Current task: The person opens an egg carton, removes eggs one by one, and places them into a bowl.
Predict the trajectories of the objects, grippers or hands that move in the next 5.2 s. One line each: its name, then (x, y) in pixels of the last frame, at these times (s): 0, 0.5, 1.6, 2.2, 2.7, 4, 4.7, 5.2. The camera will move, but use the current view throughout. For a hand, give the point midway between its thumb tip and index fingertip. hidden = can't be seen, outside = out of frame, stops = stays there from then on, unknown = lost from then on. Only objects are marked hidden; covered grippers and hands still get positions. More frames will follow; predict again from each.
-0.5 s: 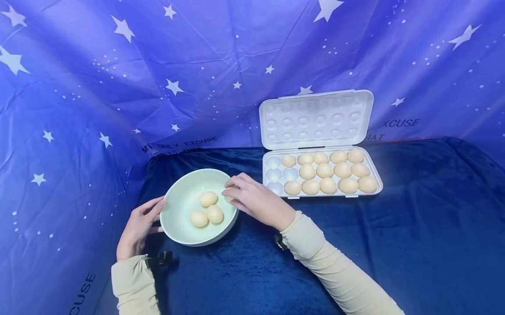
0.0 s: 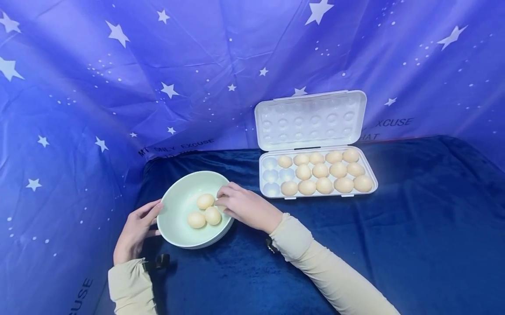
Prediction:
light brown egg: (222, 205) (223, 204) (220, 204) (212, 197) stops
light brown egg: (289, 188) (289, 188) (289, 188) (288, 188) (288, 189) (263, 179) (224, 184) (222, 199)
right hand: (226, 209) (226, 210) (222, 209) (268, 180) (293, 186) (268, 180) (228, 186) (225, 200)

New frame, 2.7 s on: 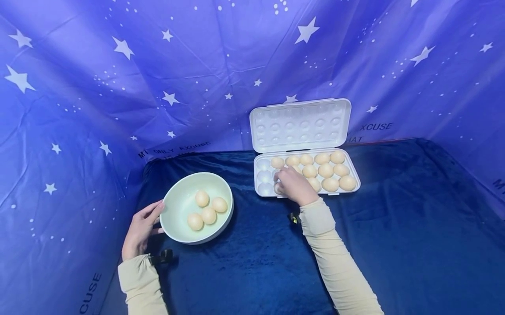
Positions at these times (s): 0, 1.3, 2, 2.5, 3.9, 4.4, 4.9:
light brown egg: (280, 188) (258, 180) (222, 185) (220, 198) (219, 210) stops
right hand: (285, 186) (262, 181) (225, 187) (222, 199) (225, 206) (223, 200) (246, 180)

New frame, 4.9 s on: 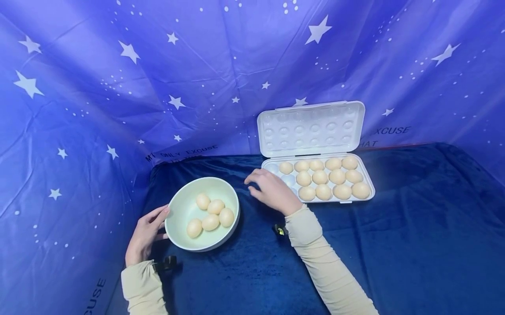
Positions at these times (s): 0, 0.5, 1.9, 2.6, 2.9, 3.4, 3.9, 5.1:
light brown egg: (286, 168) hidden (285, 167) (285, 167) (286, 167) (284, 167) (281, 164) (253, 173)
right hand: (253, 186) (275, 174) (287, 171) (289, 171) (289, 169) (289, 165) (286, 163) (257, 170)

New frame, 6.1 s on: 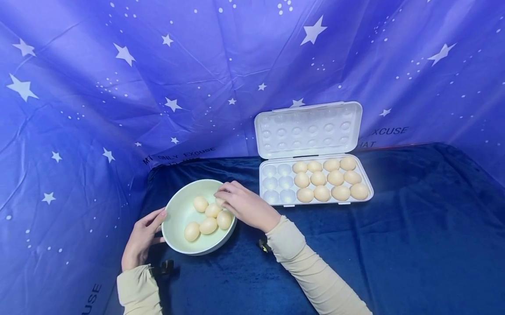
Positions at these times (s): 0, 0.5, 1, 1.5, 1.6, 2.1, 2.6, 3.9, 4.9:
light brown egg: (221, 200) (222, 205) (223, 208) (222, 212) stops
right hand: (224, 200) (229, 205) (228, 208) (228, 210) (228, 212) (230, 209) (251, 191) (301, 178) (299, 175)

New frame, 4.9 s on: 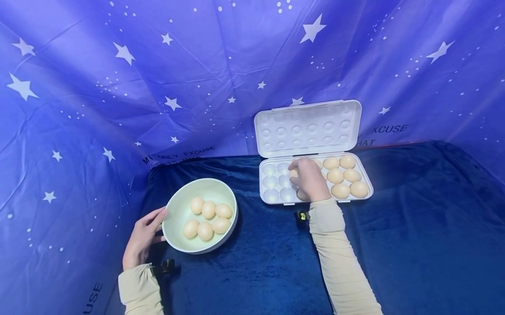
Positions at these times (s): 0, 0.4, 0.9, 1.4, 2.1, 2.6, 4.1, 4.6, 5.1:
light brown egg: (295, 176) (280, 174) (260, 179) (240, 190) (227, 204) (223, 213) (226, 216) stops
right hand: (299, 173) (283, 173) (263, 181) (242, 191) (229, 205) (227, 215) (281, 172) (291, 166) (299, 166)

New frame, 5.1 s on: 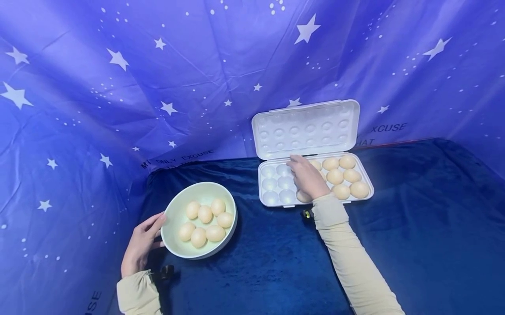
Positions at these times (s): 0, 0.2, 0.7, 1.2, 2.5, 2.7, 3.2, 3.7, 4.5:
light brown egg: (297, 165) (296, 165) (296, 166) (296, 167) (264, 170) (257, 175) (239, 191) (228, 210) (224, 221)
right hand: (298, 168) (299, 169) (301, 170) (302, 167) (269, 171) (261, 175) (239, 193) (229, 212) (225, 225)

